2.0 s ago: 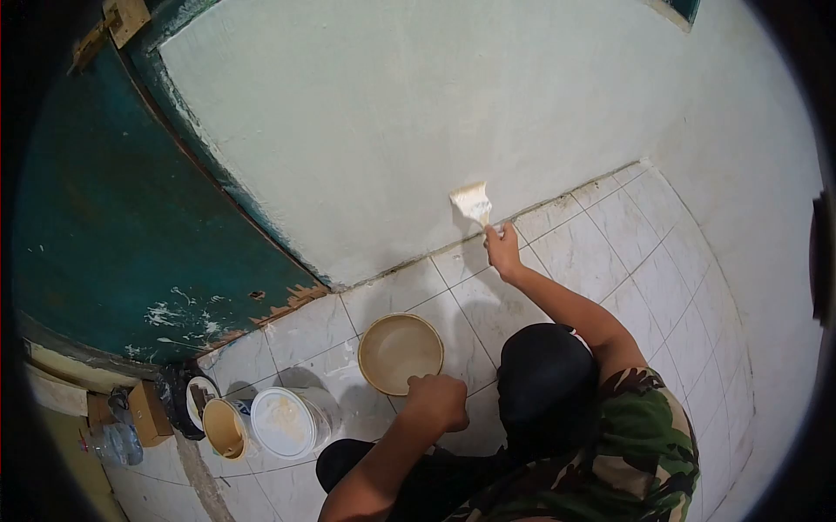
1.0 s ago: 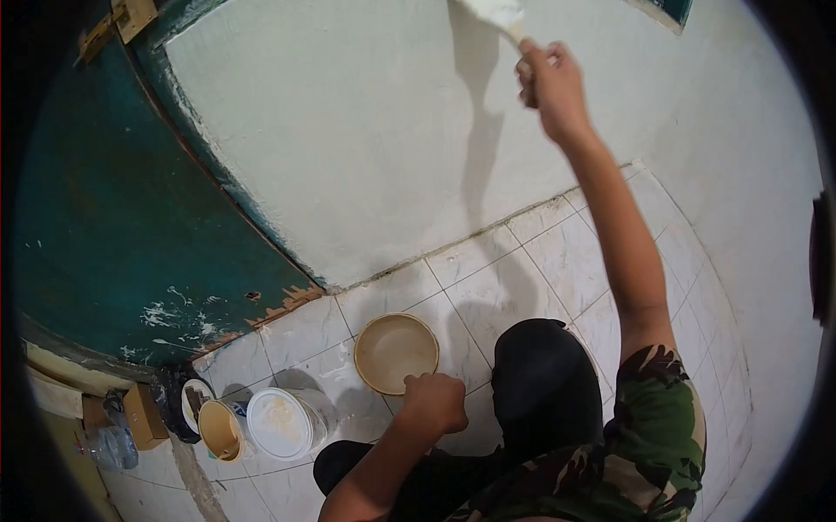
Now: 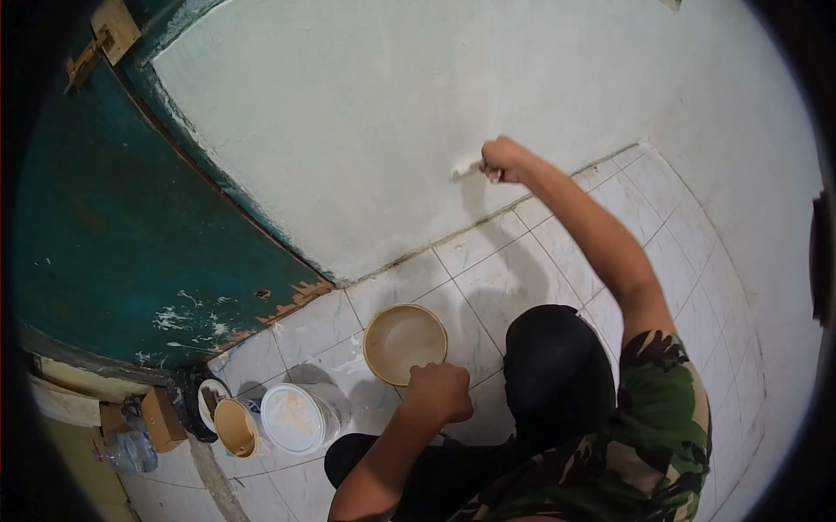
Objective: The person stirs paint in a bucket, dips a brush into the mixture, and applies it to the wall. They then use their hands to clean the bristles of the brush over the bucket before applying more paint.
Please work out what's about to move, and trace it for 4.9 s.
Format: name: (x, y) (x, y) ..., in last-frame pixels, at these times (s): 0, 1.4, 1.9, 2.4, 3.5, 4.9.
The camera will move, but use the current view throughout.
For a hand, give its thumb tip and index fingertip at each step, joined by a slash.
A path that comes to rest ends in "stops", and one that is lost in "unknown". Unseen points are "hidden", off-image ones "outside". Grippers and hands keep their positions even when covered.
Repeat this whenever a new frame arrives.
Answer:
wide paint-covered brush: (472, 166) (419, 185) (485, 200) (470, 177) (493, 185) (479, 185)
left hand: (458, 399)/(449, 394) (470, 342)/(456, 329) (468, 367)/(457, 358) (460, 366)/(448, 361) stops
right hand: (482, 152)/(481, 161) (459, 207)/(452, 212) (492, 200)/(491, 203) (472, 153)/(473, 162) (514, 188)/(516, 190) (488, 183)/(490, 168)

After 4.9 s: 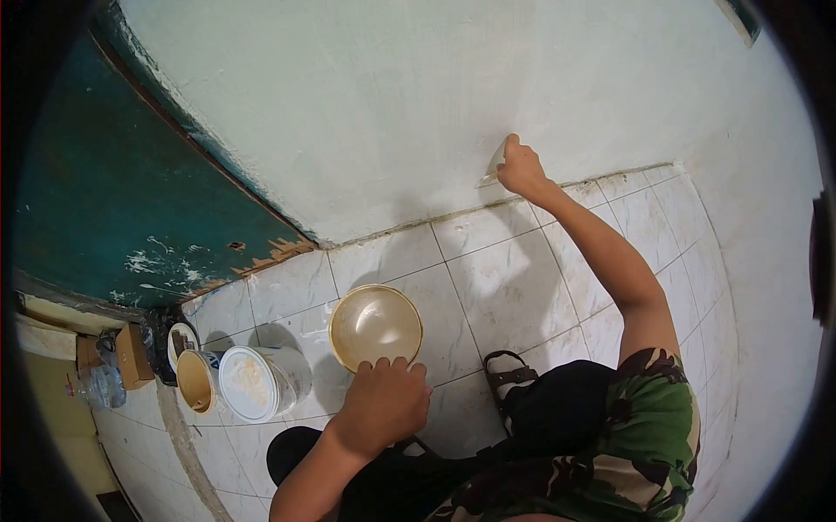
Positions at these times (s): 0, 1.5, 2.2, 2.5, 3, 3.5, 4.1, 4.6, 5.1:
wide paint-covered brush: (496, 167) (541, 136) (516, 195) (515, 181) (552, 110) (499, 206) (517, 138) (511, 142) (522, 185)
right hand: (507, 167)/(513, 150) (557, 125)/(557, 121) (528, 192)/(535, 198) (530, 175)/(529, 177) (574, 124)/(572, 130) (501, 220)/(500, 225) (529, 161)/(526, 171) (515, 165)/(509, 176) (526, 199)/(522, 212)

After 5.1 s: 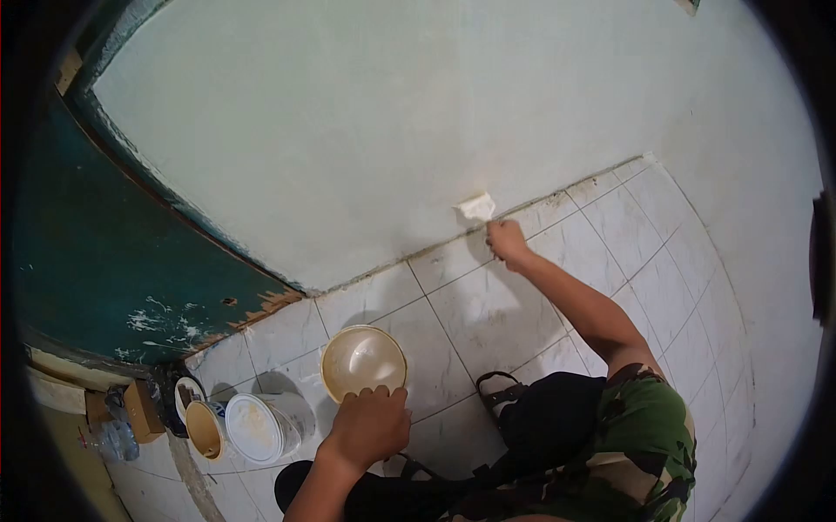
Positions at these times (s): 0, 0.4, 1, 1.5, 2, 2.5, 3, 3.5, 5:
wide paint-covered brush: (482, 211) (517, 78) (488, 118) (489, 190) (493, 215) (483, 167) (483, 152) (495, 119) (525, 131)
right hand: (488, 225)/(486, 238) (537, 96)/(542, 125) (496, 139)/(488, 159) (498, 207)/(496, 227) (504, 219)/(501, 226) (482, 143)/(496, 148) (490, 123)/(501, 126) (501, 102)/(508, 102) (528, 165)/(531, 167)

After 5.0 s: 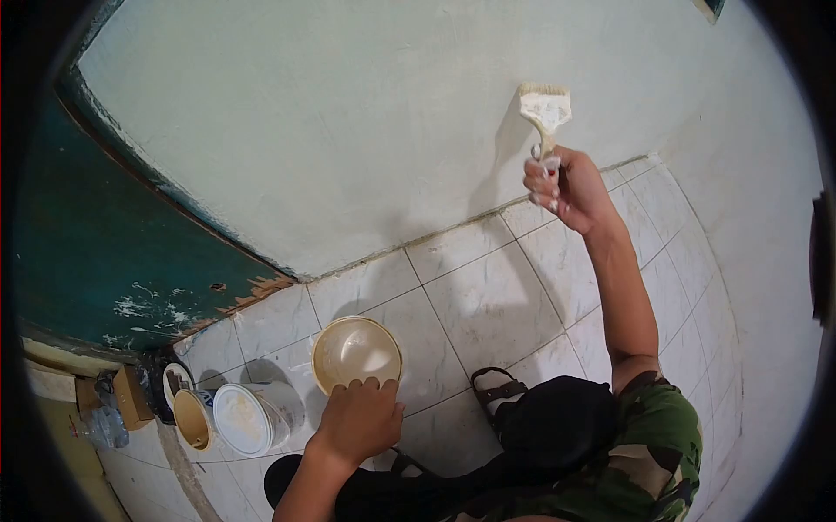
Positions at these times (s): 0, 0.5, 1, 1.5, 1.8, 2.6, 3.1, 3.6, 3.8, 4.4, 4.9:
wide paint-covered brush: (546, 121) (518, 197) (501, 179) (514, 122) (510, 183) (511, 151) (558, 54) (533, 82) (512, 134) (508, 184) (560, 55)
left hand: (401, 408)/(386, 402) (407, 409)/(392, 402) (405, 407)/(391, 399) (404, 407)/(390, 399) (403, 409)/(390, 401) (407, 405)/(392, 397) (406, 403)/(393, 395) (404, 402)/(392, 392) (409, 403)/(397, 393) (415, 409)/(405, 394) (414, 409)/(404, 391)
right hand: (547, 157)/(550, 161) (536, 198)/(543, 201) (507, 164)/(514, 171) (516, 96)/(528, 104) (551, 157)/(551, 174) (520, 145)/(521, 161) (590, 59)/(602, 91) (548, 111)/(544, 124) (519, 162)/(516, 172) (514, 191)/(513, 206) (576, 88)/(561, 105)

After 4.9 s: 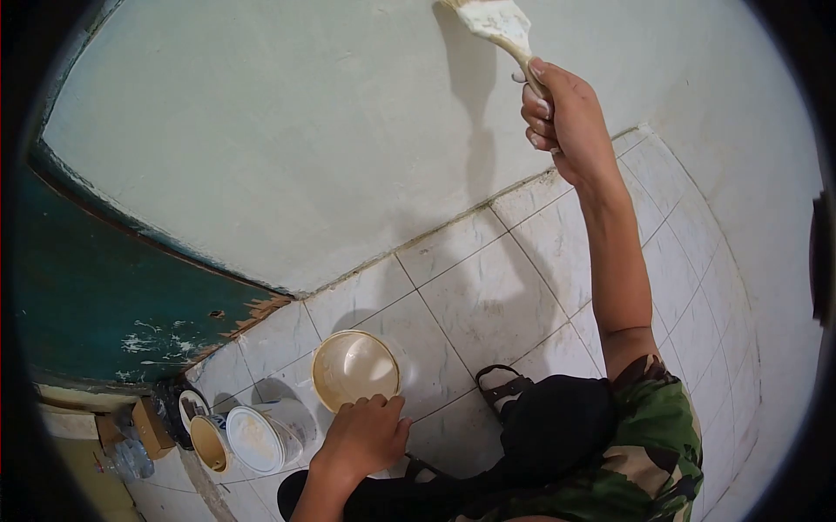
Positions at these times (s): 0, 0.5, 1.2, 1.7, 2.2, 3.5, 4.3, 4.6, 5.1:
wide paint-covered brush: (509, 33) (469, 180) (486, 26) outside (458, 154) (442, 184) (294, 345) (340, 385) (350, 380)
left hand: (405, 423)/(396, 405) (401, 422)/(391, 409) (404, 428)/(394, 414) (392, 425)/(382, 413) (394, 426)/(382, 414) (390, 432)/(379, 418) (397, 494)/(396, 479) (390, 489)/(385, 471) (378, 484)/(369, 466)
right hand: (534, 67)/(520, 89) (480, 201)/(477, 218) (521, 40)/(531, 64) (472, 17)/(467, 51) (479, 171)/(483, 191) (459, 205)/(463, 225) (298, 339)/(318, 321) (356, 382)/(360, 364) (362, 380)/(358, 374)

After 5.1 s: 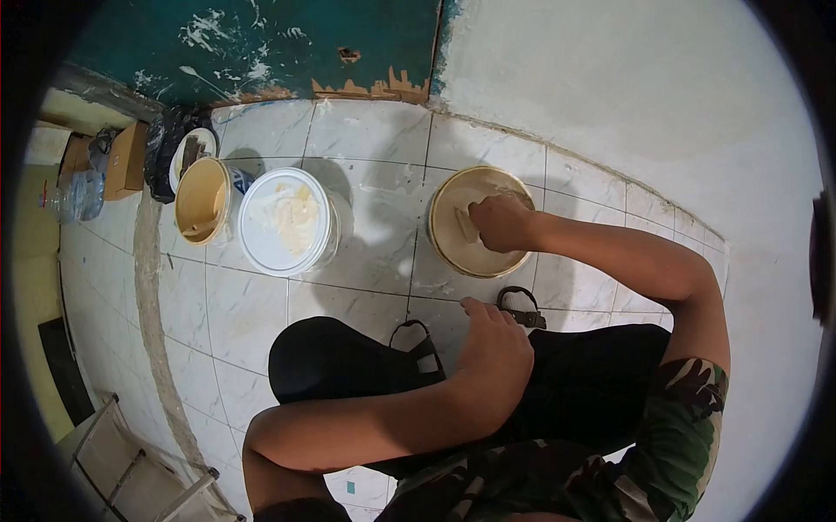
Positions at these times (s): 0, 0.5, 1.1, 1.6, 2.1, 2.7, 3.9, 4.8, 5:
wide paint-covered brush: (475, 223) (496, 212) (575, 95) (589, 97) (586, 98) (594, 94) (544, 134) (554, 125) (562, 121)
left hand: (496, 364)/(496, 336) (502, 350)/(499, 326) (594, 297)/(573, 282) (618, 240)/(602, 262) (592, 232)/(591, 263) (598, 225)/(597, 257) (374, 75)/(364, 98) (405, 86)/(383, 90) (451, 139)/(424, 142)
right hand: (494, 233)/(488, 224) (516, 213)/(522, 207) (598, 130)/(597, 155) (600, 117)/(602, 160) (601, 116)/(604, 156) (605, 106)/(604, 143) (555, 142)/(563, 174) (570, 139)/(579, 175) (573, 137)/(579, 169)

